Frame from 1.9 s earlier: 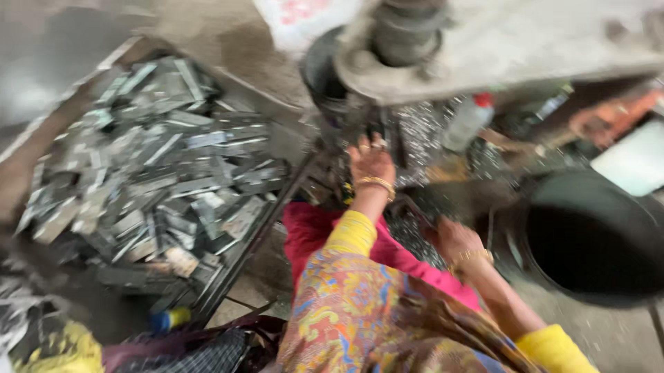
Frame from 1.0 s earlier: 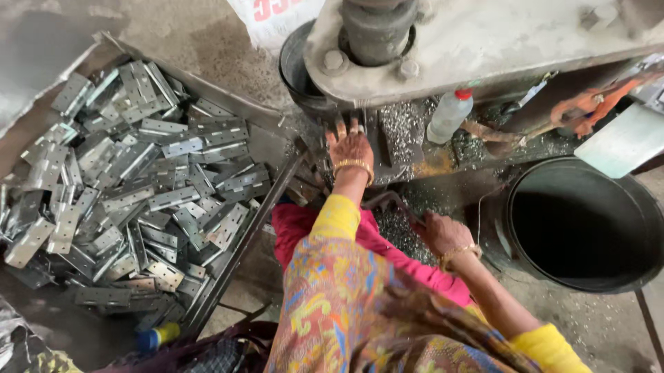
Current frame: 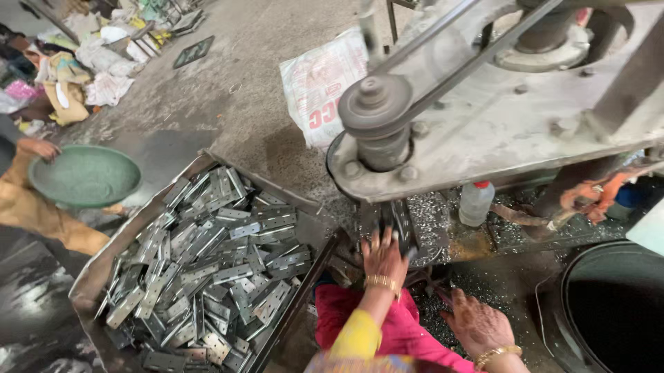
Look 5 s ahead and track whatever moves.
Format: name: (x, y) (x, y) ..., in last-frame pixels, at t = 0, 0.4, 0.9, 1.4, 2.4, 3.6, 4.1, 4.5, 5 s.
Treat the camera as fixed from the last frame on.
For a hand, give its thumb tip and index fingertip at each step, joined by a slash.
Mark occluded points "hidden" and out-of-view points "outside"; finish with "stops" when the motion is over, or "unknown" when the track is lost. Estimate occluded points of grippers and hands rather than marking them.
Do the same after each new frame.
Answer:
bent metal lever with red grip: (438, 291) (427, 269) (423, 252) (424, 254) (414, 243) (422, 260) stops
steel hinge: (386, 223) (382, 198) (373, 187) (369, 177) (362, 173) (367, 173) (361, 165) (370, 162) hidden
left hand: (410, 251)/(393, 235) (385, 226)/(381, 210) (390, 222)/(380, 204) (381, 211)/(379, 197) (372, 198)/(368, 186) (373, 193)/(374, 183) (373, 191)/(374, 180) (379, 190)/(380, 178) (339, 198)/(340, 188)
right hand: (446, 312)/(459, 296) (430, 293)/(442, 274) (440, 272)/(441, 257) (433, 270)/(442, 262) (421, 261)/(433, 251) (425, 274)/(440, 273) (427, 277)/(441, 276) (431, 275)/(448, 274) (430, 276)/(445, 270)

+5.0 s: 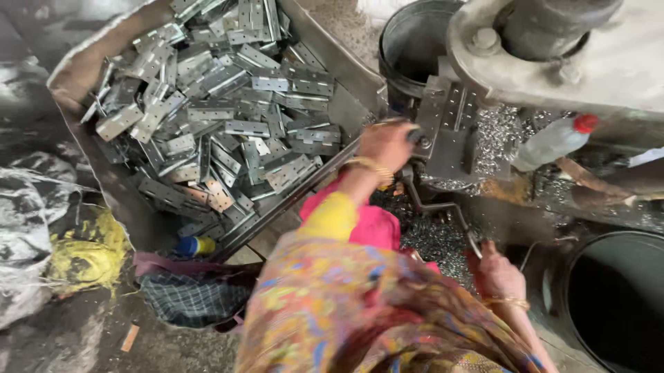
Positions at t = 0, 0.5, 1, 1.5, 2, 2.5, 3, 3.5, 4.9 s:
steel hinge: (314, 141) (330, 133) (459, 160) (458, 145) (450, 143) (451, 134) (452, 123) (452, 112) (451, 142)
left hand: (403, 144)/(407, 132) (328, 138)/(331, 131) (458, 178)/(447, 161) (457, 175)/(447, 158) (447, 169)/(444, 161) (445, 161)/(445, 150) (449, 150)/(449, 134) (451, 144)/(451, 127) (445, 167)/(442, 157)
right hand: (469, 255)/(484, 253) (473, 253)/(486, 246) (468, 246)/(484, 238) (467, 243)/(485, 236) (466, 250)/(482, 252) (467, 251)/(482, 255) (461, 250)/(474, 257) stops

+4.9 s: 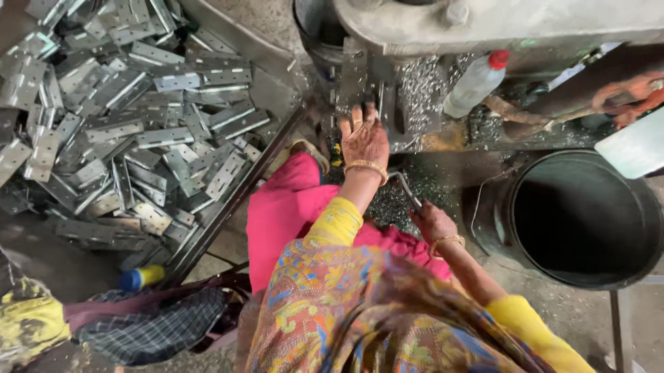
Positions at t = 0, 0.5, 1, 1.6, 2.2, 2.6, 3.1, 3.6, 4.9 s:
bent metal lever with red grip: (409, 192) (410, 187) (408, 191) (417, 191) (417, 194) (437, 154) (413, 176) (416, 183) (412, 188)
steel hinge: (369, 102) (368, 84) (368, 78) hidden hidden hidden hidden hidden hidden
steel hinge: (242, 122) (242, 122) (242, 122) (237, 121) (242, 112) (357, 148) (372, 112) (374, 104) (371, 89)
left hand: (376, 127)/(372, 117) (377, 117)/(374, 109) (381, 109)/(377, 98) (256, 123)/(263, 112) (255, 118)/(256, 103) (332, 145)/(328, 117) (381, 133)/(378, 125) (377, 121)/(377, 114) (377, 111)/(376, 101)
right hand: (411, 210)/(423, 206) (411, 206)/(426, 207) (411, 207)/(425, 208) (420, 212)/(434, 210) (416, 208)/(433, 203) (374, 146)/(379, 130) (422, 197)/(433, 181) (417, 201)/(431, 205) (408, 203)/(423, 209)

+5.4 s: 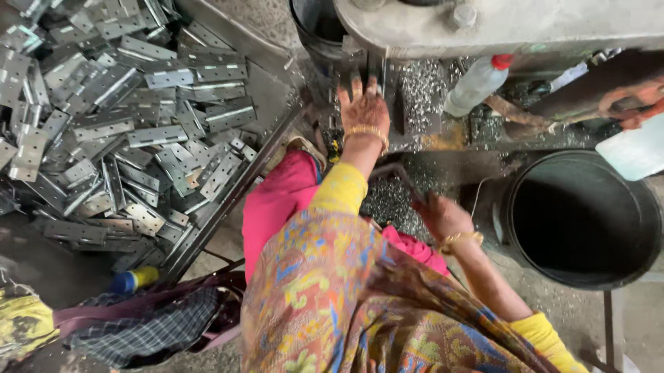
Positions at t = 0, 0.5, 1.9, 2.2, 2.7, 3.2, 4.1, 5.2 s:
steel hinge: (368, 77) (370, 100) (369, 88) (361, 76) (361, 69) hidden hidden hidden
steel hinge: (220, 173) (220, 173) (220, 173) (220, 173) (220, 173) (184, 185) (392, 112) (382, 82)
left hand: (376, 100)/(374, 87) (385, 130)/(371, 111) (373, 110)/(371, 97) (371, 109)/(367, 95) (378, 100)/(371, 81) (207, 179)/(201, 171) (391, 138)/(385, 118) (374, 107)/(371, 94)
right hand: (415, 203)/(430, 207) (416, 191)/(430, 191) (408, 204)/(420, 206) (407, 202)/(422, 205) (411, 207)/(415, 211) (407, 209)/(425, 213) (413, 204)/(429, 202) (408, 205)/(424, 209)

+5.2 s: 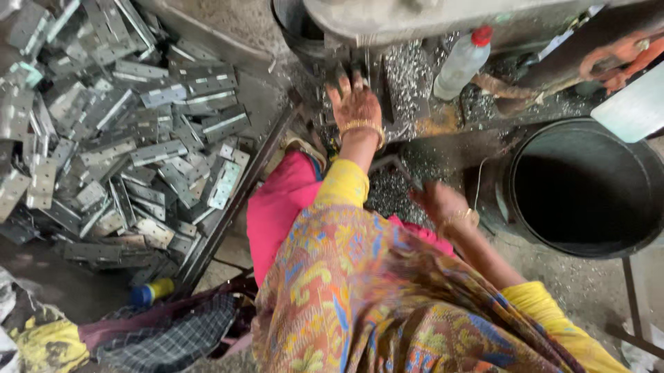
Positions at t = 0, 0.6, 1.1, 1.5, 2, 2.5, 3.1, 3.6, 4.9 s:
steel hinge: (356, 75) (352, 66) (372, 69) (366, 105) (360, 79) (360, 71) hidden hidden hidden
steel hinge: (225, 182) (225, 182) (225, 182) (225, 182) (225, 182) (225, 182) (225, 182) (189, 195) (367, 86)
left hand: (365, 100)/(361, 87) (368, 95)/(362, 79) (394, 101)/(390, 93) (375, 127)/(368, 120) (367, 108)/(364, 99) (369, 102)/(367, 86) (345, 103)/(344, 81) (212, 199)/(187, 181) (380, 117)/(375, 112)
right hand: (410, 193)/(427, 196) (412, 198)/(429, 199) (413, 184)/(430, 175) (420, 188)/(435, 179) (416, 198)/(434, 201) (413, 196)/(427, 198) (416, 196)/(429, 197) (411, 198)/(430, 201) (421, 189)/(436, 186)

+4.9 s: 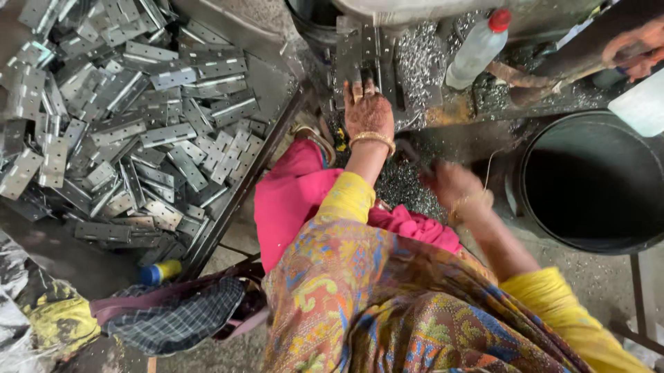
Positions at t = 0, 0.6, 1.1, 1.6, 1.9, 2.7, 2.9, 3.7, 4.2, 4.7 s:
steel hinge: (365, 68) (362, 61) (361, 45) (356, 39) (371, 70) (369, 91) (370, 65) (369, 47) (360, 44) (359, 36)
left hand: (379, 102)/(374, 96) (372, 94)/(368, 84) (368, 78)/(365, 73) (367, 72)/(366, 57) (383, 104)/(368, 83) (376, 114)/(371, 106) (373, 94)/(368, 84) (375, 77)/(373, 59) (370, 74)/(362, 59) (379, 74)/(374, 59)
right hand: (419, 177)/(434, 175) (414, 175)/(429, 178) (413, 179)/(430, 185) (411, 184)/(427, 187) (420, 174)/(436, 171) (416, 171)/(437, 163) (417, 182)/(432, 182) (414, 178)/(430, 181) (413, 175)/(431, 176) (417, 177)/(435, 177)

